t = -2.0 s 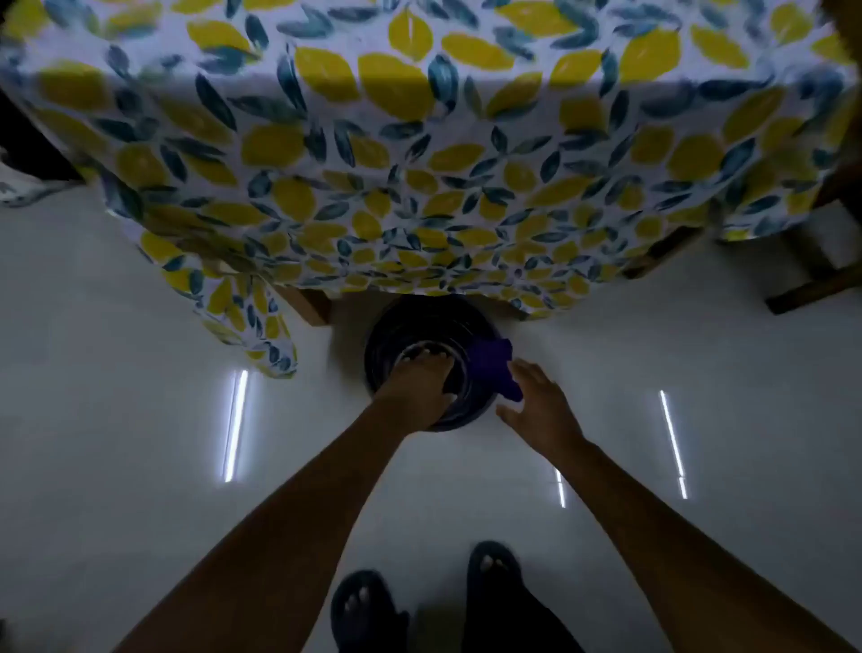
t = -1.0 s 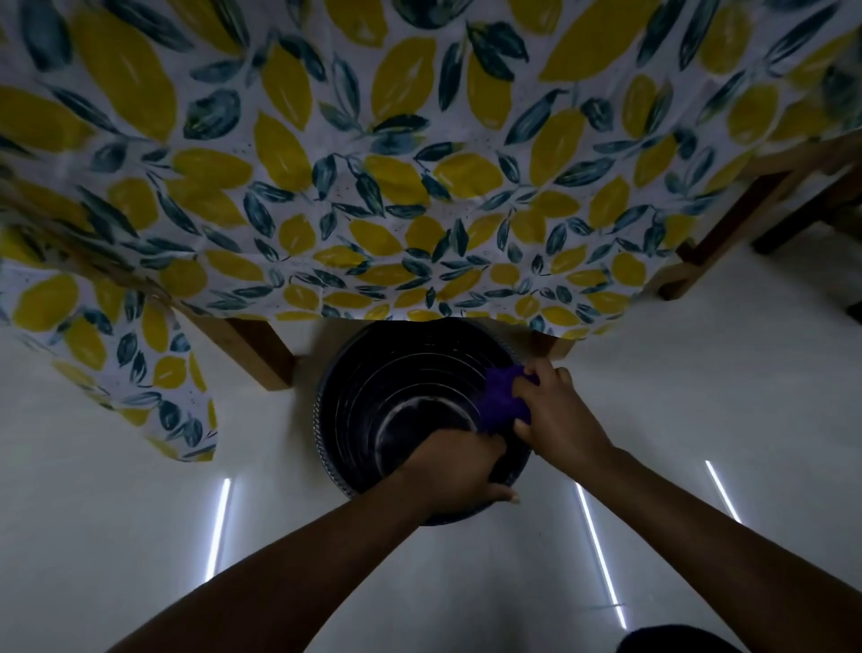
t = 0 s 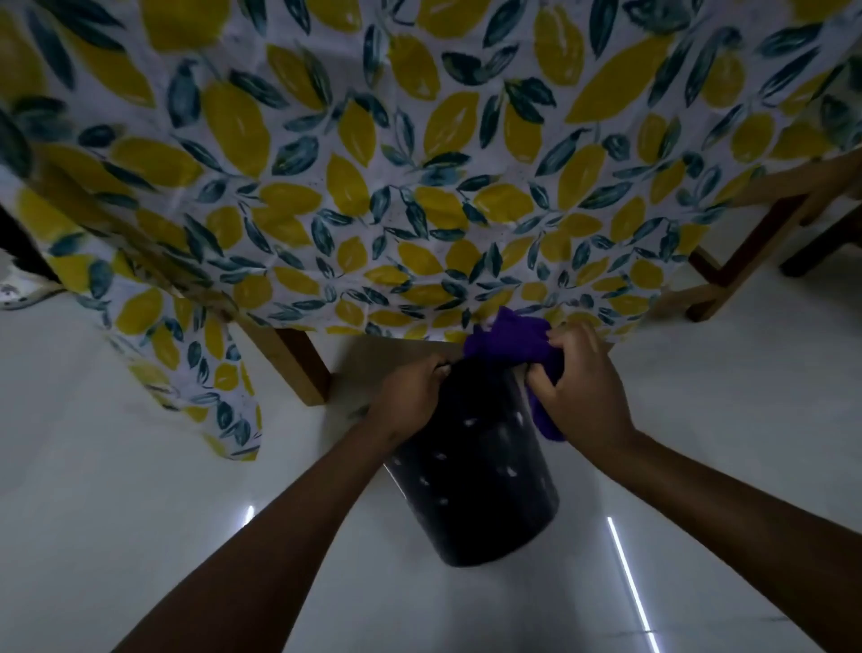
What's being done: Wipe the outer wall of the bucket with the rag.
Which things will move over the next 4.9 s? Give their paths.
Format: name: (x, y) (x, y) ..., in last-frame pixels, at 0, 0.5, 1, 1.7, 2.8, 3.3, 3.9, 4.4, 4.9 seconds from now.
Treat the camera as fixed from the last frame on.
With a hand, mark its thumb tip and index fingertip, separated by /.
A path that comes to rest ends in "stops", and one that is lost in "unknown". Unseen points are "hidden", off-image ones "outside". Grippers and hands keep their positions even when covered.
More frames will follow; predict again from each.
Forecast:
black plastic bucket: (469, 458) (470, 471) (471, 467) (477, 456) (467, 457) (456, 456) (457, 451) (453, 453) (448, 457)
purple rag: (523, 355) (483, 436) (485, 471) (496, 428) (487, 431) (479, 461) (481, 498) (479, 489) (470, 483)
left hand: (444, 365)/(441, 382) (448, 372)/(457, 376) (457, 372)/(471, 362) (461, 366)/(472, 361) (458, 374)/(457, 369) (442, 375)/(438, 372) (452, 383)/(444, 370) (441, 384)/(437, 365) (437, 381)/(431, 375)
right hand: (534, 361)/(549, 350) (472, 480)/(447, 445) (479, 520)/(448, 501) (499, 461)/(468, 427) (480, 470)/(462, 428) (476, 499)/(451, 463) (497, 543)/(445, 519) (489, 531)/(438, 511) (477, 526)/(434, 503)

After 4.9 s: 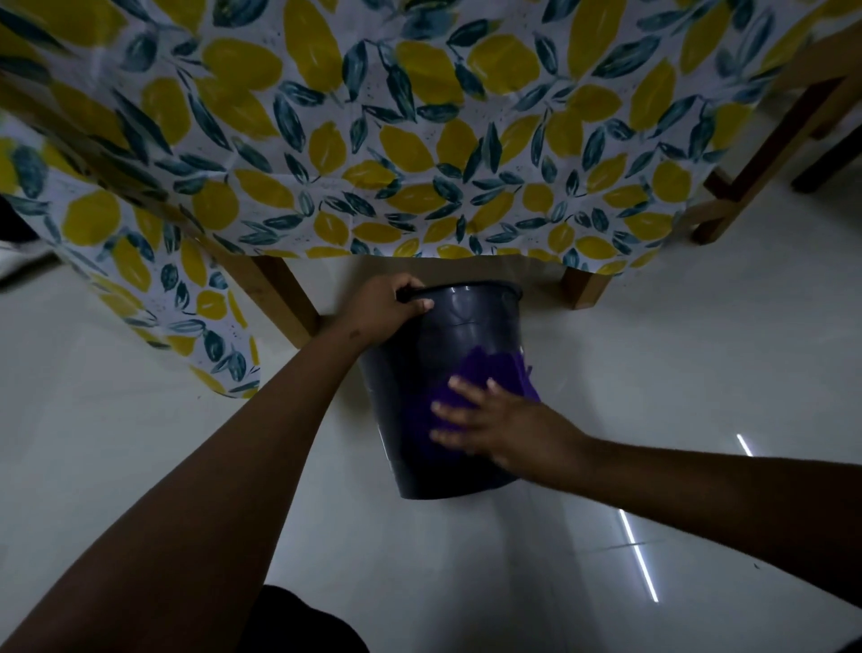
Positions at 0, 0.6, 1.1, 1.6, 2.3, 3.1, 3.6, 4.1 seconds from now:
purple rag: (471, 404) (469, 411) (469, 378) (470, 377) (469, 426) (465, 377) (469, 381) (469, 429)
left hand: (432, 300)/(426, 295) (434, 297)/(423, 298) (439, 306)/(429, 299) (449, 317)/(439, 307) (444, 312)/(437, 298) (451, 306)/(440, 308) (444, 306)/(439, 295) (456, 310)/(449, 296)
right hand: (481, 447)/(434, 424) (471, 458)/(426, 434) (464, 424)/(437, 389) (468, 420)/(443, 386) (474, 466)/(425, 443) (477, 401)/(440, 374) (472, 413)/(443, 385) (481, 463)/(436, 453)

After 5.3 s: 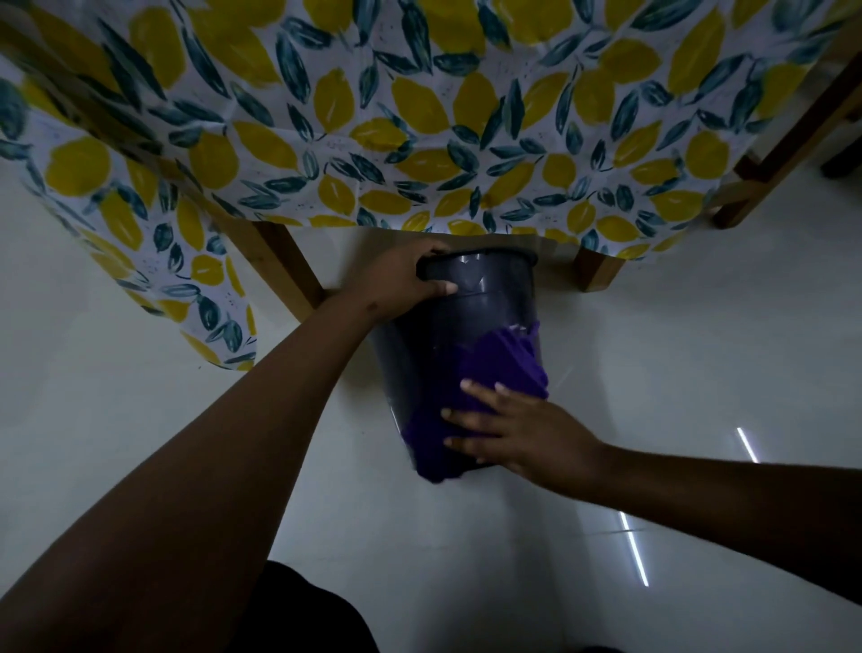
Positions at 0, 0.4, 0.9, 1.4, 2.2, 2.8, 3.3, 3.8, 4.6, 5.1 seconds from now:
black plastic bucket: (458, 361) (459, 363) (458, 362) (453, 363) (441, 375) (443, 376) (438, 376) (431, 381) (434, 381) (449, 385)
purple rag: (475, 399) (478, 328) (482, 372) (478, 431) (461, 346) (472, 345) (459, 336) (455, 356) (454, 413) (475, 354)
left hand: (454, 286)/(447, 249) (452, 290)/(451, 252) (455, 289)/(453, 252) (438, 291)/(437, 250) (442, 301)/(434, 270) (443, 299)/(433, 271) (434, 298)/(420, 282) (441, 290)/(419, 285) (442, 288)/(427, 283) (432, 296)/(413, 298)
right hand: (483, 451)/(447, 430) (491, 363)/(473, 332) (469, 419)/(444, 395) (477, 478)/(448, 460) (480, 375)/(467, 339) (468, 379)/(451, 341) (474, 368)/(468, 327) (475, 374)/(458, 337) (448, 457)/(415, 430) (463, 392)/(446, 351)

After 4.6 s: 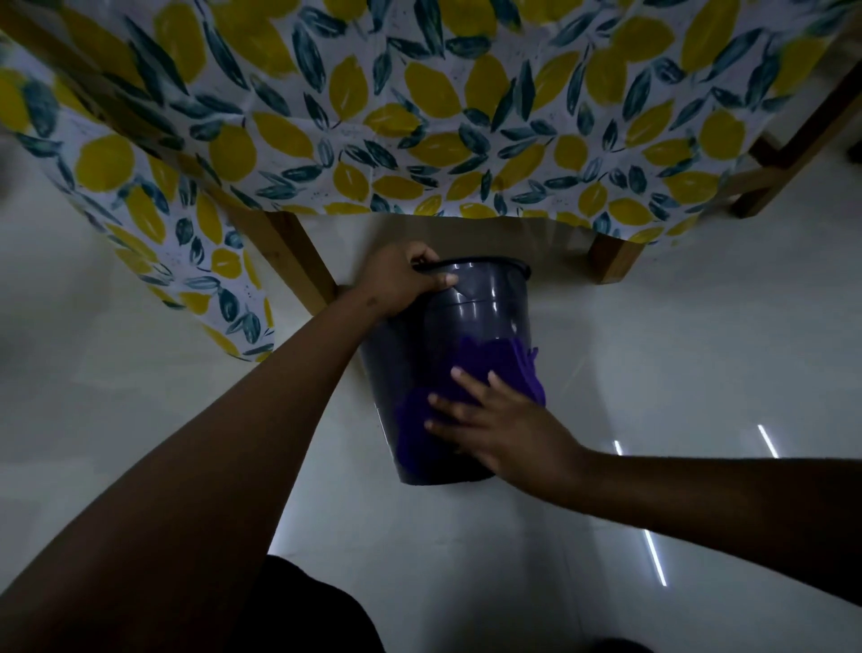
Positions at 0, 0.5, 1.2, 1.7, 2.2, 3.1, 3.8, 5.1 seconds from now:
black plastic bucket: (448, 370) (464, 373) (453, 375) (464, 378) (456, 373) (453, 372) (458, 380) (470, 368)
purple rag: (469, 401) (489, 342) (490, 369) (478, 326) (478, 385) (470, 388) (478, 392) (488, 334)
left hand: (455, 277)/(440, 273) (446, 285)/(427, 287) (442, 287)/(432, 282) (451, 292)/(444, 283) (456, 288)/(450, 277) (456, 294)/(446, 274) (442, 310)/(434, 291) (455, 294)/(445, 272)
right hand: (463, 446)/(431, 418) (477, 380)/(460, 339) (493, 412)/(467, 374) (487, 355)/(474, 315) (481, 420)/(448, 396) (479, 418)/(443, 396) (485, 428)/(446, 402) (501, 362)/(471, 327)

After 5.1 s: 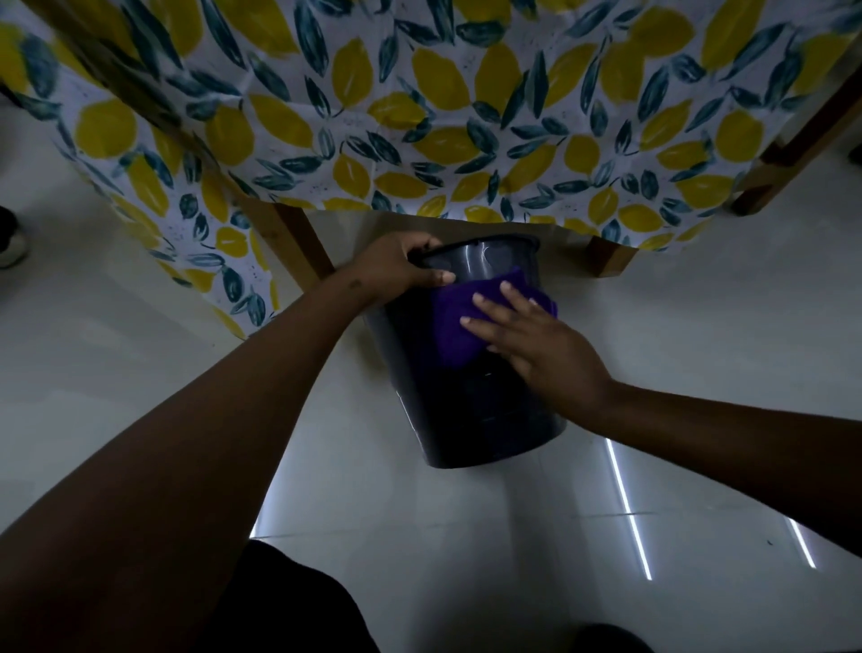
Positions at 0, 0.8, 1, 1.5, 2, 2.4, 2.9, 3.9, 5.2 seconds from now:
black plastic bucket: (469, 353) (475, 350) (469, 349) (464, 352) (465, 352) (463, 352) (460, 355) (451, 360) (456, 365)
purple rag: (488, 319) (496, 319) (488, 399) (487, 366) (484, 346) (482, 359) (471, 415) (478, 358) (462, 431)
left hand: (455, 278)/(446, 256) (462, 273)/(463, 251) (459, 272)/(453, 252) (468, 274)/(455, 255) (466, 268)/(459, 246) (463, 255)/(439, 260) (474, 261)/(468, 240) (439, 271)/(438, 263) (457, 273)/(447, 259)
right hand: (499, 347)/(471, 311) (497, 353)/(475, 315) (496, 438)/(453, 417) (493, 403)/(461, 372) (482, 385)/(459, 350) (494, 387)/(466, 359) (482, 447)/(442, 435) (479, 411)/(454, 369) (479, 469)/(432, 451)

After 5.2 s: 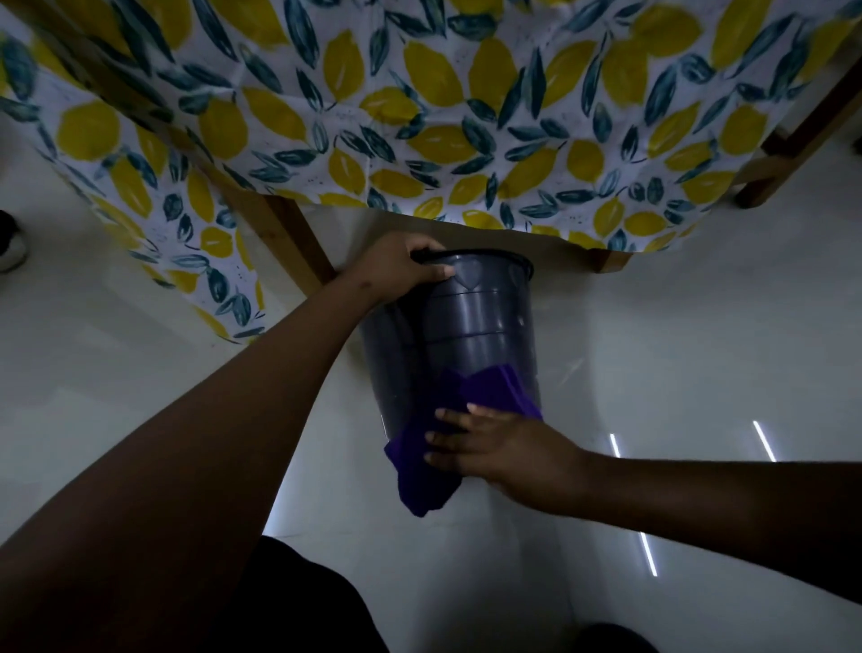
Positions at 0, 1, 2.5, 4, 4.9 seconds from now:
black plastic bucket: (454, 364) (449, 372) (465, 352) (462, 361) (482, 330)
purple rag: (461, 431) (470, 364) (477, 404) (489, 347) (501, 330)
left hand: (454, 270)/(444, 256) (443, 265)/(439, 266) (459, 268)/(446, 261) (449, 278)/(427, 265) (450, 259)/(414, 264)
right hand: (478, 469)/(431, 451) (492, 411)/(458, 373) (489, 443)/(443, 416) (517, 368)/(488, 328) (511, 368)/(479, 337)

